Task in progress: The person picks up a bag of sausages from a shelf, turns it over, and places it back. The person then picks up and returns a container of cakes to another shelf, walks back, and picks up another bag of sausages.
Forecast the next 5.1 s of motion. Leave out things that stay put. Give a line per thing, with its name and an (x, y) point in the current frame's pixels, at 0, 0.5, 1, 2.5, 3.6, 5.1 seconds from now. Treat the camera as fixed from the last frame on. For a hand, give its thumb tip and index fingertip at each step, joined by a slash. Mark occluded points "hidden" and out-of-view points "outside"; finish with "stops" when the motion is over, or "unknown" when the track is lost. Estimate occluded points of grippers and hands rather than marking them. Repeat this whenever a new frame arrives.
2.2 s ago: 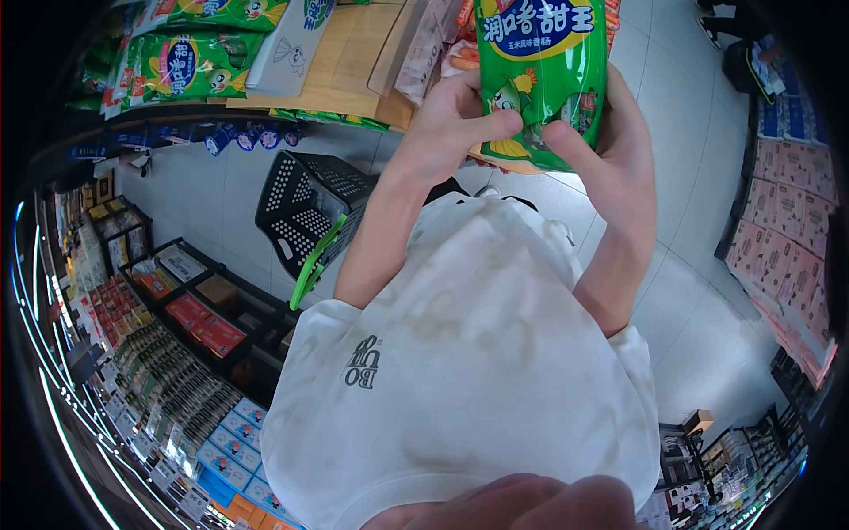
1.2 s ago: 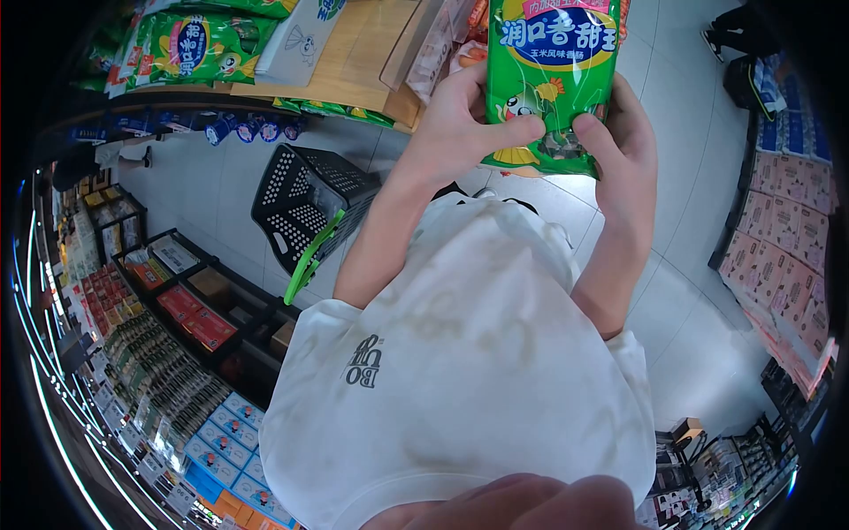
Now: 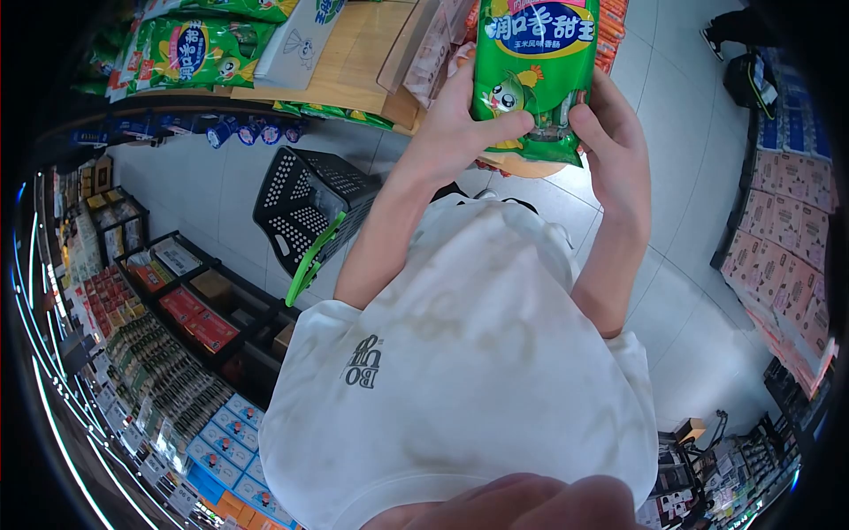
green bag of corn sausages: (533, 72) (532, 70) (525, 62) (516, 62) (523, 83) (506, 68)
left hand: (532, 119)/(519, 63) (547, 122)/(510, 53) (542, 122)/(500, 45) (509, 100)/(492, 40) (523, 126)/(499, 58) (499, 95)/(479, 48)
right hand: (574, 102)/(569, 62) (567, 114)/(568, 59) (544, 139)/(562, 64) (549, 105)/(558, 69) (540, 115)/(536, 79) (517, 98)/(520, 57)

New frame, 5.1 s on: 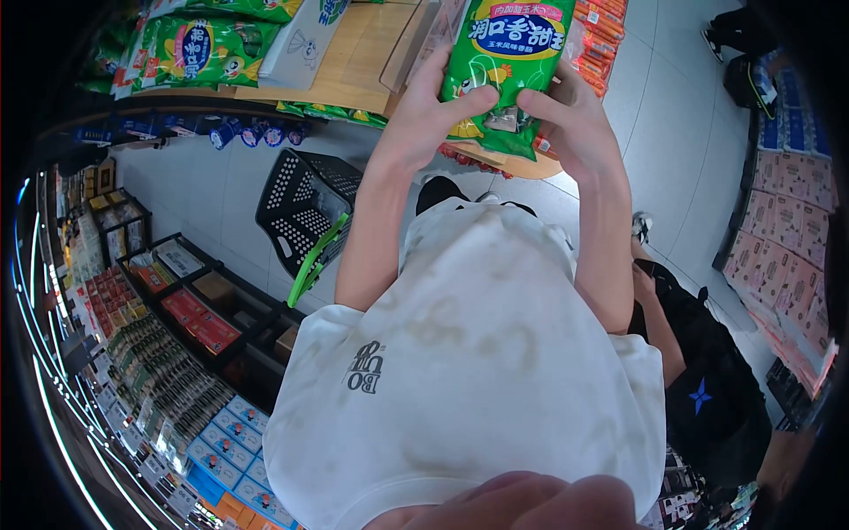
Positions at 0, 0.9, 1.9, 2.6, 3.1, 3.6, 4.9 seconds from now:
green bag of corn sausages: (507, 66) (514, 67) (514, 63) (470, 66) (443, 68) (402, 53) outside
left hand: (499, 92)/(480, 47) (510, 98)/(490, 54) (498, 105)/(482, 50) (453, 101)/(451, 62) (417, 110)/(418, 74) (366, 102)/(367, 66) (328, 65)/(327, 40)
right hand: (517, 94)/(520, 56) (523, 98)/(514, 61) (504, 93)/(514, 51) (456, 89)/(478, 47) (423, 95)/(448, 46) (392, 108)/(408, 47) outside

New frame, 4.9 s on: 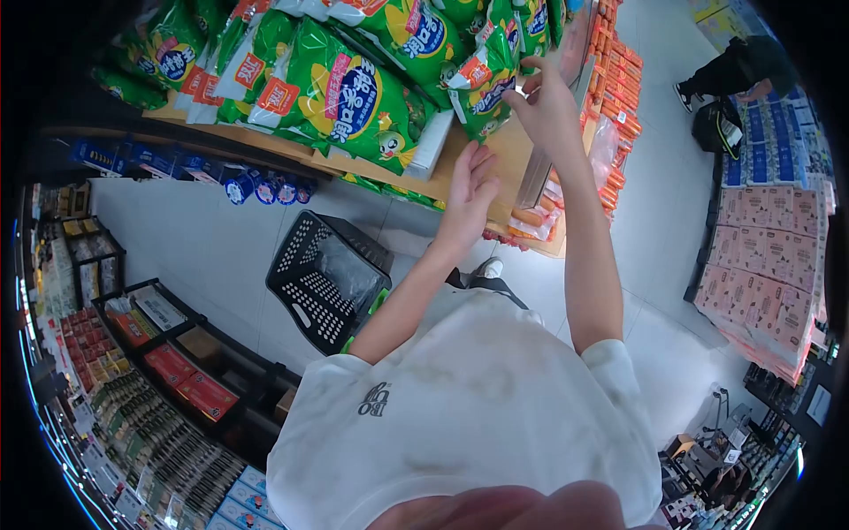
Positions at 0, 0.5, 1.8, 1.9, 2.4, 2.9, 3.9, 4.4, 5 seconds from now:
green bag of corn sausages: (484, 90) (487, 78) (514, 111) stops
black shopping basket with green handle: (329, 276) (329, 276) (330, 276) (329, 274) (329, 277) (351, 292) (442, 332) (477, 337) (542, 333)
left hand: (495, 179)/(478, 144) (501, 163)/(464, 140) (394, 308)/(377, 308) (383, 310)/(371, 309) (365, 341)/(355, 346) (418, 357)/(397, 359) (538, 364)/(533, 368) (575, 357)/(575, 363) (639, 330)/(636, 337)
right hand: (505, 96)/(525, 67) (500, 119)/(524, 74) (651, 221)/(650, 217) (644, 247)/(643, 246) (585, 339)/(582, 338) (592, 330)/(589, 328) (639, 348)/(633, 343) (672, 281)/(668, 280) (698, 272)/(693, 271)

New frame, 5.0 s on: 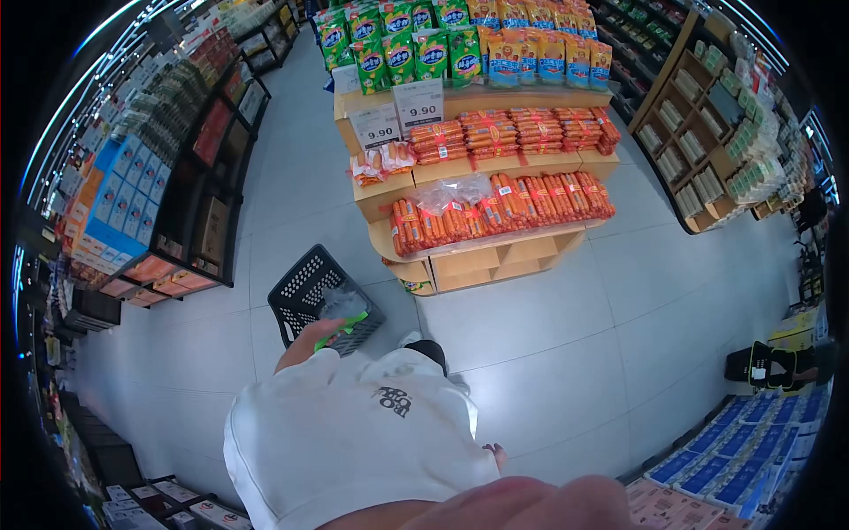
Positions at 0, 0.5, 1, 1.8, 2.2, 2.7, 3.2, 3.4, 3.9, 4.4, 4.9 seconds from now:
black shopping basket with green handle: (324, 299) (360, 325) (405, 322) (516, 338) (551, 323) (586, 313) (634, 303) (654, 302) (679, 321) (695, 333) (707, 322)
left hand: (346, 322)/(342, 336) (387, 333)/(383, 350) (428, 319)/(424, 336) (521, 311)/(519, 330) (556, 305)/(554, 323) (598, 293)/(585, 311) (646, 288)/(644, 298) (671, 287)/(665, 294) (698, 323)/(688, 323) (705, 364)/(702, 358) (709, 364)/(706, 358)
right hand: (496, 444)/(495, 443) (540, 416)/(537, 413) (595, 376)/(594, 376) (659, 384)/(654, 385) (668, 347)/(662, 349) (694, 304)/(690, 306) (698, 285)/(695, 287) (695, 268)/(691, 268) (700, 311)/(696, 309) (705, 361)/(702, 354) (708, 366)/(704, 359)

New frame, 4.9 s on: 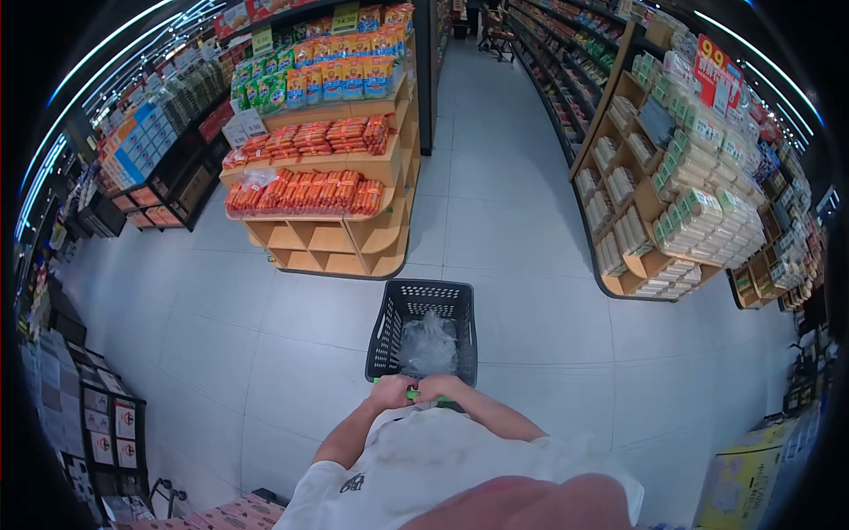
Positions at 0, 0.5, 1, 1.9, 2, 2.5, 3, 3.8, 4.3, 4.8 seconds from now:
black shopping basket with green handle: (423, 334) (448, 314) (461, 283) (493, 254) (501, 254) (551, 254) (572, 232) (573, 218) stops
left hand: (415, 400)/(414, 388) (429, 366)/(430, 355) (450, 322)/(447, 314) (449, 253)/(454, 250) (456, 249)/(462, 246) (527, 247)/(530, 244) (580, 236)/(578, 234) (594, 217)/(590, 219) (679, 199)/(679, 199) (693, 191)/(691, 199)
right hand: (415, 403)/(426, 396) (431, 363)/(441, 365) (450, 314)/(459, 323) (452, 250)/(460, 261) (460, 245)/(468, 256) (533, 240)/(535, 253) (595, 242)/(596, 236) (705, 220)/(698, 222) (714, 212)/(715, 215) (715, 212)/(716, 212)

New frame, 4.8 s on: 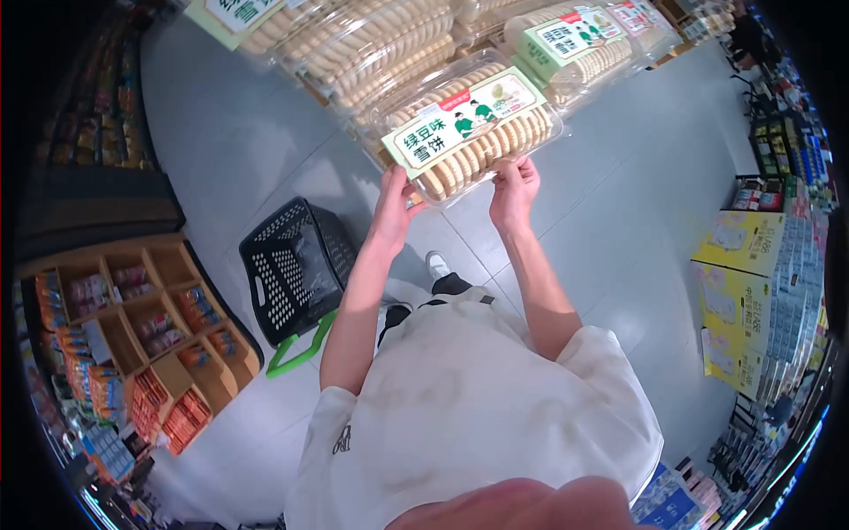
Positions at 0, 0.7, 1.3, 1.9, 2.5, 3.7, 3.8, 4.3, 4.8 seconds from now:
clear container of mung bean cakes: (466, 129) (383, 224) (370, 245) (374, 233) (334, 351) (341, 215) (364, 222) (457, 128) (462, 116)
left hand: (397, 168)/(413, 163) (335, 291)/(335, 257) (278, 347)/(293, 296) (294, 359)/(278, 302) (239, 418)/(235, 369) (260, 294)/(273, 267) (292, 291)/(297, 268) (403, 176)/(373, 153) (416, 156)/(384, 132)
right hand: (502, 163)/(505, 161) (486, 201)/(478, 187) (436, 203)/(437, 180) (456, 184)/(440, 171) (465, 225)/(436, 177) (400, 176)/(402, 162) (420, 180)/(420, 158) (554, 98)/(520, 96) (558, 103)/(537, 93)

